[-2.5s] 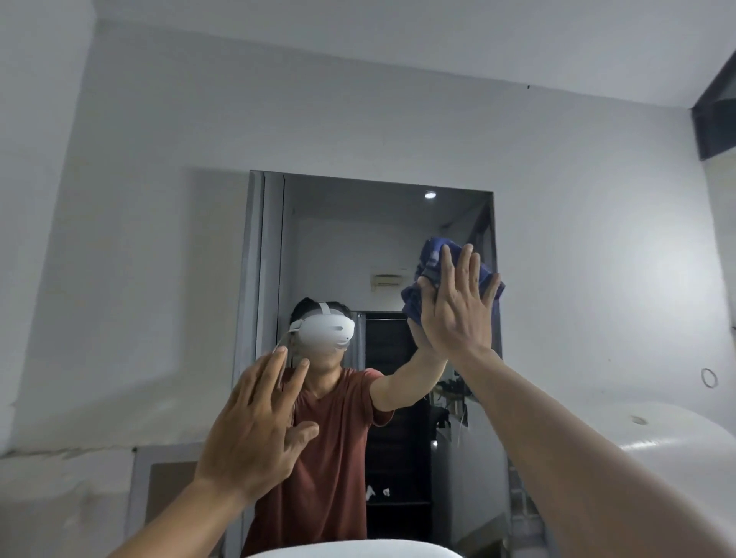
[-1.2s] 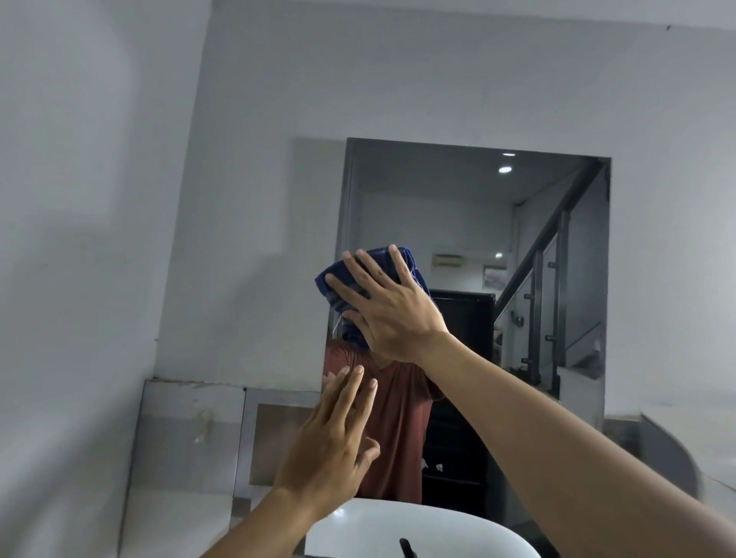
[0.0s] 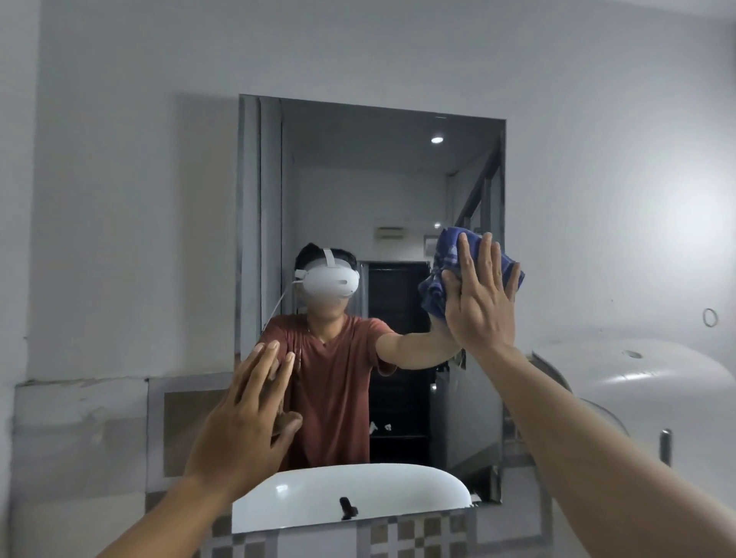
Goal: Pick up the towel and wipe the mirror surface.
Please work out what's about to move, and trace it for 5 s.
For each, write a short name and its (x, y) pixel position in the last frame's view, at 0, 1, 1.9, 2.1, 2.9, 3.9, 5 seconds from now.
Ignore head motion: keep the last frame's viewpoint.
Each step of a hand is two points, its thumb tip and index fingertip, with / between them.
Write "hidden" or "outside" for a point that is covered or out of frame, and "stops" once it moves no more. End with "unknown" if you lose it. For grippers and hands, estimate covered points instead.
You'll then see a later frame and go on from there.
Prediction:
blue plaid towel: (469, 273) (404, 316) (295, 356) (301, 371) (415, 354) (448, 424) (279, 443)
left hand: (298, 415)/(285, 355) (289, 454)/(278, 391) (261, 472)/(273, 418) (255, 465)/(261, 426) (295, 403)/(291, 359) (304, 331)/(296, 269) (292, 319)/(295, 270)
right hand: (454, 270)/(465, 239) (366, 322)/(385, 277) (279, 384)/(252, 341) (281, 394)/(261, 350) (387, 366)/(393, 324) (426, 427)/(444, 389) (250, 461)/(247, 417)

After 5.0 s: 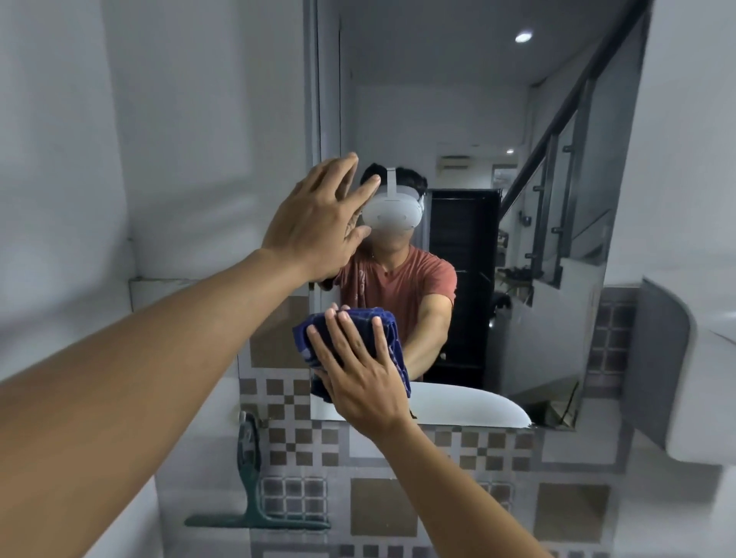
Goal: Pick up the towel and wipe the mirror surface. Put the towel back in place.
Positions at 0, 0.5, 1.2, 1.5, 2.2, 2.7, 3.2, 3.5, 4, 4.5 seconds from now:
blue plaid towel: (351, 349) (434, 372) (528, 404) (495, 414) (367, 403) (334, 419) (302, 458) (286, 434) (201, 431) (168, 352)
left hand: (364, 228)/(368, 174) (360, 287)/(353, 234) (369, 291)/(362, 235) (370, 291)/(363, 236) (368, 292)/(362, 235) (369, 286)/(364, 236) (336, 301)/(342, 262) (259, 371)/(268, 419) (198, 370)/(224, 373) (144, 283)/(146, 278)
right hand: (325, 362)/(321, 323) (407, 383)/(405, 342) (500, 406)/(529, 369) (463, 427)/(471, 384) (356, 428)/(326, 390) (314, 450)/(292, 418) (292, 460)/(287, 431) (281, 436)/(281, 388) (221, 415)/(235, 347) (217, 315)/(219, 303)

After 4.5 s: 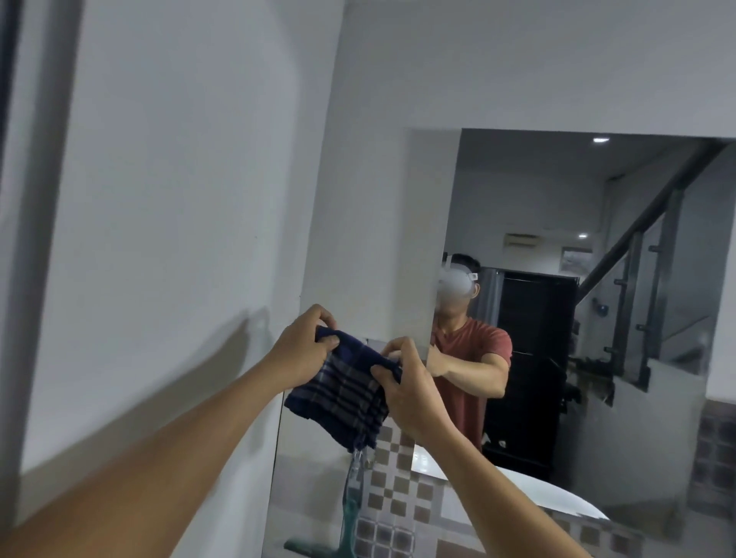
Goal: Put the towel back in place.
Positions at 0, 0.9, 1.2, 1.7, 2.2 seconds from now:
blue plaid towel: (343, 387) (332, 359) (334, 366) stops
left hand: (333, 334)/(336, 331) (301, 335)/(320, 334) (318, 341)/(322, 348) (320, 357)/(330, 338) (319, 358)/(331, 332)
right hand: (377, 365)/(382, 357) (354, 342)/(347, 332) (351, 350)/(348, 352) (343, 365)/(340, 352) (345, 365)/(340, 334)

